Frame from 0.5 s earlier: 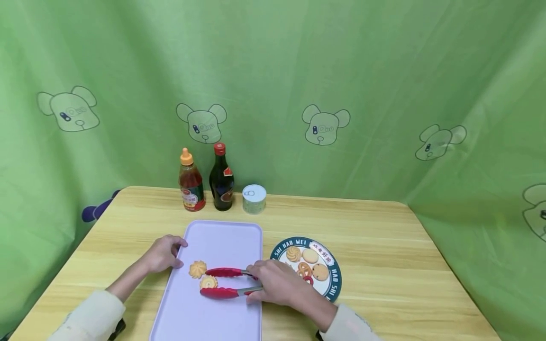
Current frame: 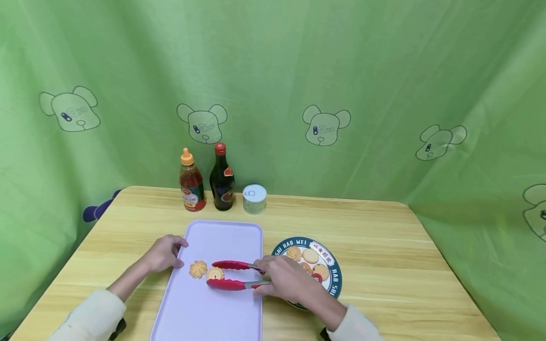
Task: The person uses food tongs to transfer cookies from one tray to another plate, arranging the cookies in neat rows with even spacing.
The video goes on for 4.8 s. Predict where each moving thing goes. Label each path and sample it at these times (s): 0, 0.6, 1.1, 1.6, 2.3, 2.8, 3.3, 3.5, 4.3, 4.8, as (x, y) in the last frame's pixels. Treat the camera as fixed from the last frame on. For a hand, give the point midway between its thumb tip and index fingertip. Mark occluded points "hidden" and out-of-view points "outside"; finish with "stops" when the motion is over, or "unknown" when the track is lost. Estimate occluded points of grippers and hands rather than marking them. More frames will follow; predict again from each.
red-tipped metal food tongs: (263, 276) (293, 271) (322, 275) (346, 285) (356, 296) (351, 290) (323, 276) (307, 271) (254, 265) (243, 267)
pale yellow round cookie: (216, 275) (242, 265) (269, 265) (290, 273) (298, 284) stops
right hand: (266, 277) (294, 271) (323, 273) (345, 282) (352, 294) (349, 288) (323, 274) (308, 269) (258, 266) (249, 268)

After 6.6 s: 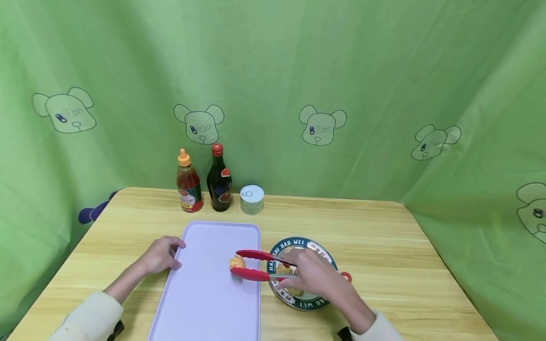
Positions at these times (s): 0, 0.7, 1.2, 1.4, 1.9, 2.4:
red-tipped metal food tongs: (289, 270) (345, 279) (371, 292) (377, 298) (376, 302) (377, 295)
golden flower-shaped cookie: (237, 263) (286, 264) (308, 273) (311, 279) (312, 285) (312, 287)
right hand: (291, 269) (341, 276) (364, 290) (368, 296) (368, 299) (369, 291)

